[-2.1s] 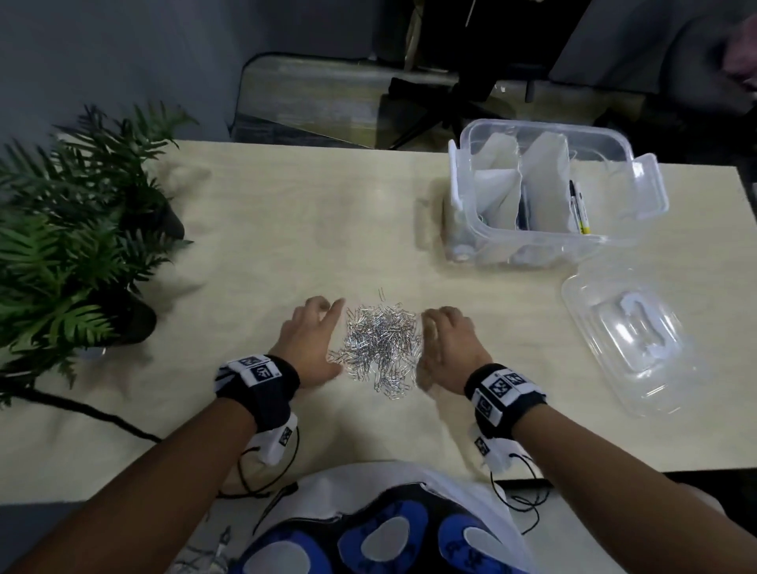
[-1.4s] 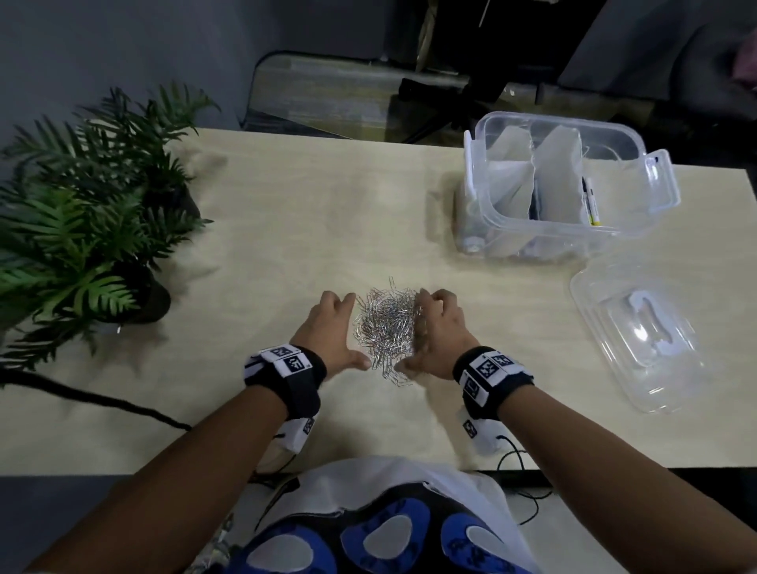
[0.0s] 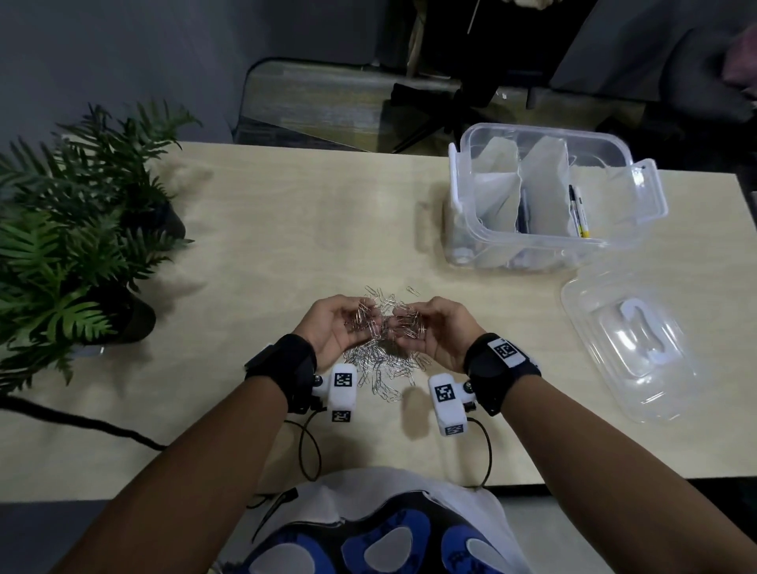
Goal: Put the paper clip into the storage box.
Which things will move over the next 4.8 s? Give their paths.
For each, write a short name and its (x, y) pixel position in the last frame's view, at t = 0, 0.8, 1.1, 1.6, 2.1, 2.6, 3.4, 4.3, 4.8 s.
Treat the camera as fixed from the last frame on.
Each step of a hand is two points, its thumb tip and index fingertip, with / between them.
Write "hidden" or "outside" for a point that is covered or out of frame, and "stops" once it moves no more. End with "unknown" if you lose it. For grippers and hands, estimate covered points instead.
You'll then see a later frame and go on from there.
bunch of silver paper clips: (364, 317) (371, 276) (427, 172) hidden hidden hidden hidden hidden hidden
bunch of silver paper clips: (408, 324) (429, 291) (507, 192) hidden hidden hidden hidden hidden hidden
left hand: (358, 307)/(372, 305) (380, 257)/(386, 261) (441, 155)/(447, 157) (495, 131)/(495, 133) (501, 118)/(498, 130) (352, 267)/(366, 266) (333, 326)/(352, 285) (361, 358)/(367, 319) (360, 360)/(368, 316)
right hand: (412, 313)/(396, 314) (420, 273)/(412, 279) (506, 168)/(495, 174) (528, 116)/(512, 130) (531, 121)/(513, 125) (431, 299)/(413, 289) (457, 345)/(450, 325) (402, 370)/(405, 364) (422, 353)/(419, 344)

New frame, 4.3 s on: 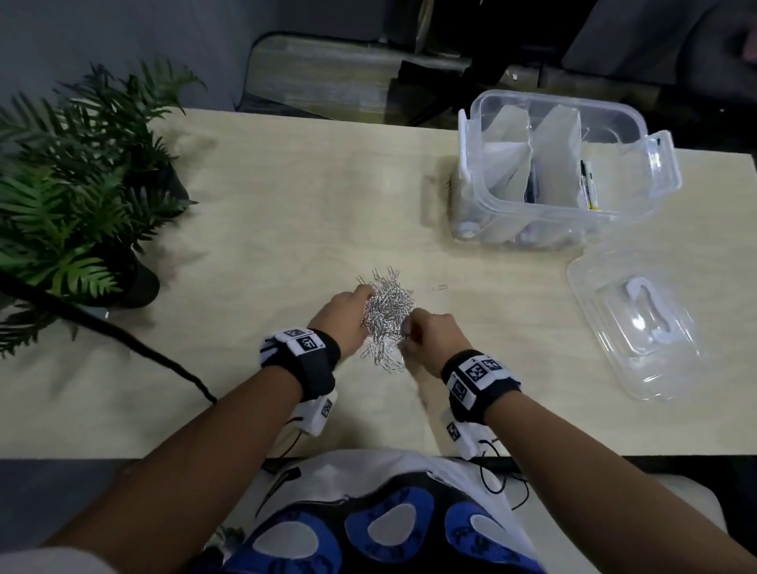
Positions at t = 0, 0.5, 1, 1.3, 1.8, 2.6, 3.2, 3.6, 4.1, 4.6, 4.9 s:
bunch of silver paper clips: hidden hidden hidden hidden (417, 292) (514, 156) hidden hidden hidden hidden hidden
left hand: (365, 329)/(371, 291) (363, 331)/(372, 288) (383, 335)/(394, 275) (379, 304)/(381, 287) (372, 288)/(371, 283) (445, 123)/(446, 120) (501, 101)/(505, 104) (474, 84)/(483, 92) (343, 296)/(377, 253) (345, 369)/(340, 284) (365, 344)/(371, 294)
right hand: (405, 342)/(408, 336) (425, 326)/(422, 317) (384, 352)/(402, 280) (404, 306)/(401, 300) (410, 292)/(413, 287) (525, 132)/(505, 135) (547, 85)/(534, 98) (527, 109)/(511, 106) (412, 314)/(409, 270) (427, 369)/(444, 305) (405, 343)/(409, 316)

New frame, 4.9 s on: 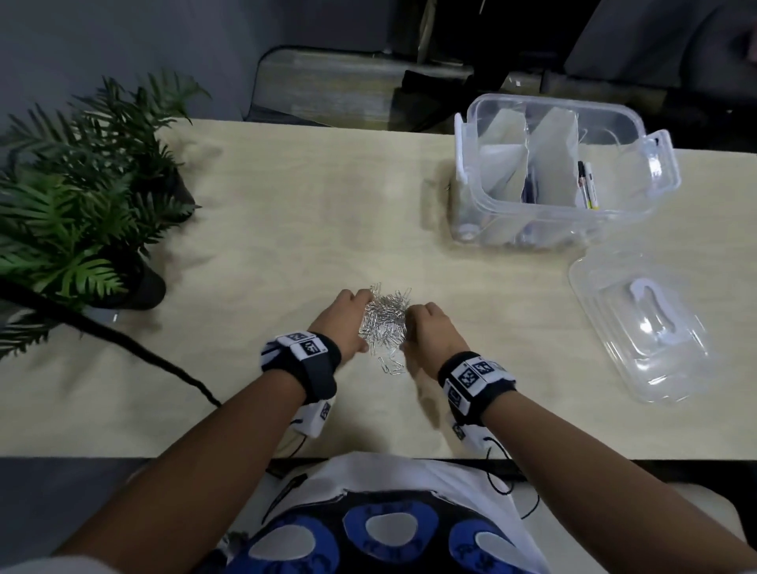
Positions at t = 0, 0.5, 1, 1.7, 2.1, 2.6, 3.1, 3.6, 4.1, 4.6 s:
small bunch of silver paper clips: hidden hidden hidden (387, 233) (472, 89) hidden hidden hidden hidden hidden
small bunch of silver paper clips: hidden hidden hidden (432, 262) (536, 110) (522, 119) hidden hidden hidden hidden
left hand: (365, 345)/(371, 296) (384, 352)/(382, 289) (375, 311)/(380, 305) (388, 243)/(388, 233) (466, 112)/(470, 100) (490, 107)/(500, 106) (492, 81)/(503, 83) (349, 278)/(379, 238) (365, 331)/(379, 281) (365, 334)/(381, 288)
right hand: (405, 344)/(409, 318) (384, 355)/(399, 292) (405, 311)/(399, 306) (434, 259)/(433, 247) (538, 105)/(540, 97) (523, 112)/(527, 103) (549, 103)/(527, 98) (431, 298)/(424, 271) (418, 331)/(413, 299) (396, 359)/(414, 298)

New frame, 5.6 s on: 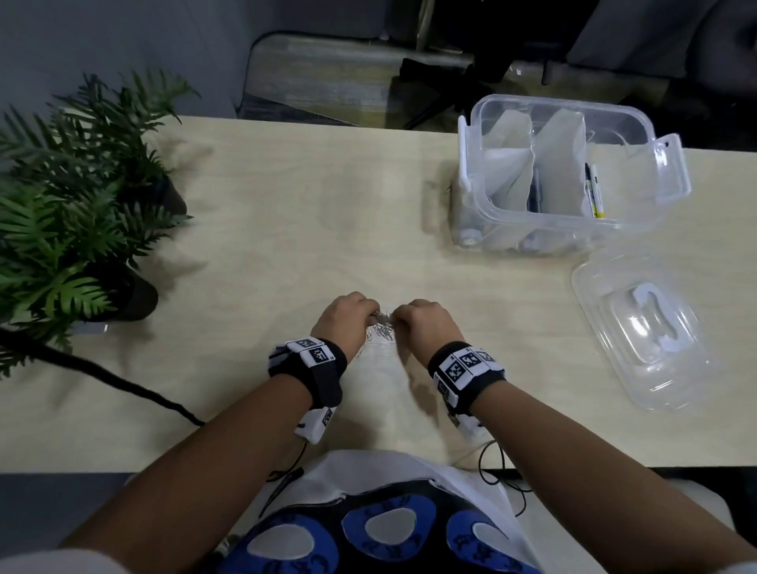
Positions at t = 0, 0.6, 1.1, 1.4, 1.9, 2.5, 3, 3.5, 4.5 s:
small bunch of silver paper clips: hidden (380, 259) (509, 75) (518, 94) hidden hidden hidden hidden hidden
small bunch of silver paper clips: hidden (420, 281) (558, 98) (533, 92) hidden hidden hidden hidden hidden
left hand: (373, 317)/(376, 313) (379, 271)/(384, 263) (493, 93)/(502, 86) (513, 99)/(516, 97) (507, 87)/(514, 94) (352, 366)/(358, 307) (373, 339)/(369, 295) (379, 330)/(383, 308) (393, 209)/(397, 204)
right hand: (399, 322)/(395, 323) (421, 286)/(421, 277) (550, 112)/(554, 102) (528, 111)/(530, 105) (549, 102)/(539, 104) (433, 355)/(438, 320) (405, 338)/(413, 308) (397, 331)/(395, 326) (433, 253)/(436, 247)

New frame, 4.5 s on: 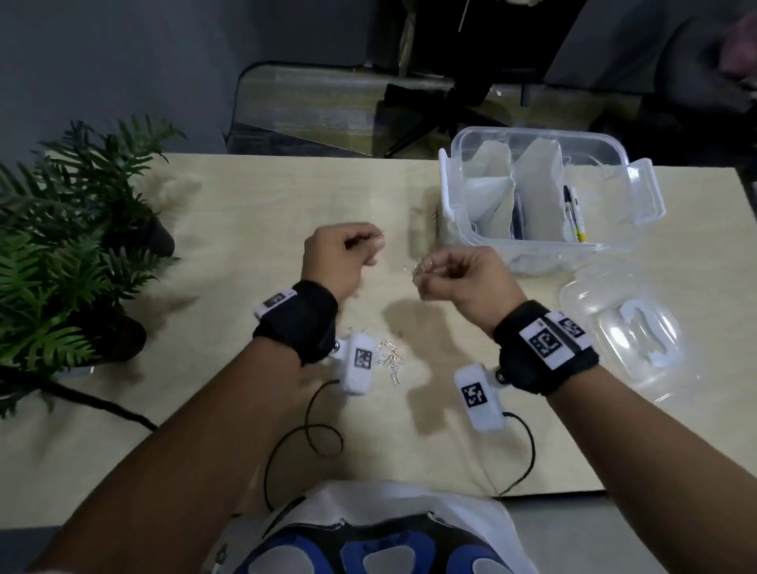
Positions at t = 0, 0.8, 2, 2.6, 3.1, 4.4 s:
pile of silver paper clips: (388, 359) (388, 359) (374, 355) (371, 361) stops
left hand: (380, 242)/(383, 237) (470, 137)/(482, 142) (365, 359)/(369, 337) (366, 353)/(368, 351) (357, 344)/(359, 347) (483, 125)/(486, 131)
right hand: (420, 284)/(423, 279) (512, 138)/(507, 138) (384, 372)/(389, 348) (381, 363)/(378, 363) (397, 360)/(396, 362) (514, 129)/(510, 137)

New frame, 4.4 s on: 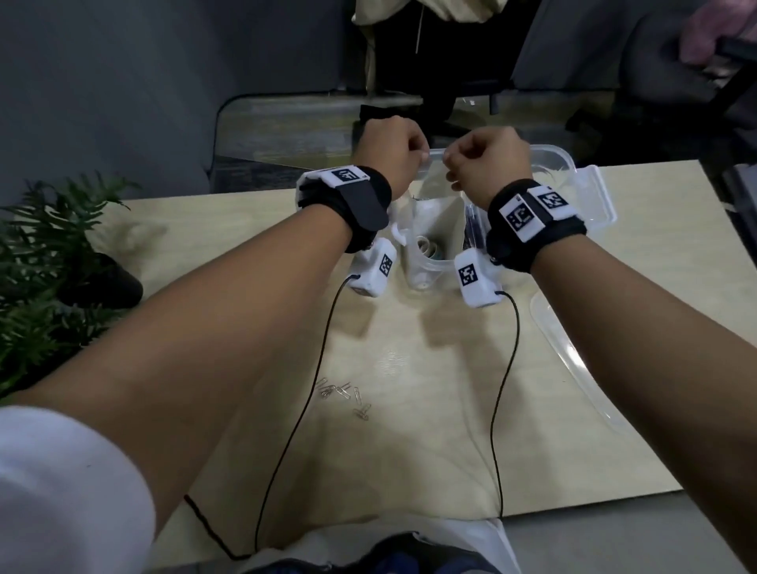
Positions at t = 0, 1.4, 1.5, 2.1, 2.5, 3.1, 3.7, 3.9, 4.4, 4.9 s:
pile of silver paper clips: (344, 395) (344, 395) (344, 395) (344, 395) (340, 392) (338, 396) (344, 389) (345, 387) (355, 382) (363, 378)
left hand: (420, 152)/(424, 157) (304, 407)/(315, 398) (312, 391)/(315, 388) (310, 393)/(316, 392) (325, 399)/(328, 401) (320, 407)/(322, 404) (310, 435)/(319, 421) (325, 395)/(330, 393) (335, 384)/(338, 383) (339, 384)/(339, 382)
right hand: (451, 153)/(448, 161) (365, 398)/(359, 394) (363, 402)/(367, 392) (363, 405)/(364, 401) (354, 400)/(352, 398) (351, 397)/(349, 394) (361, 396)/(362, 397) (365, 396)/(363, 396) (372, 391)/(370, 390) (377, 382)/(375, 383)

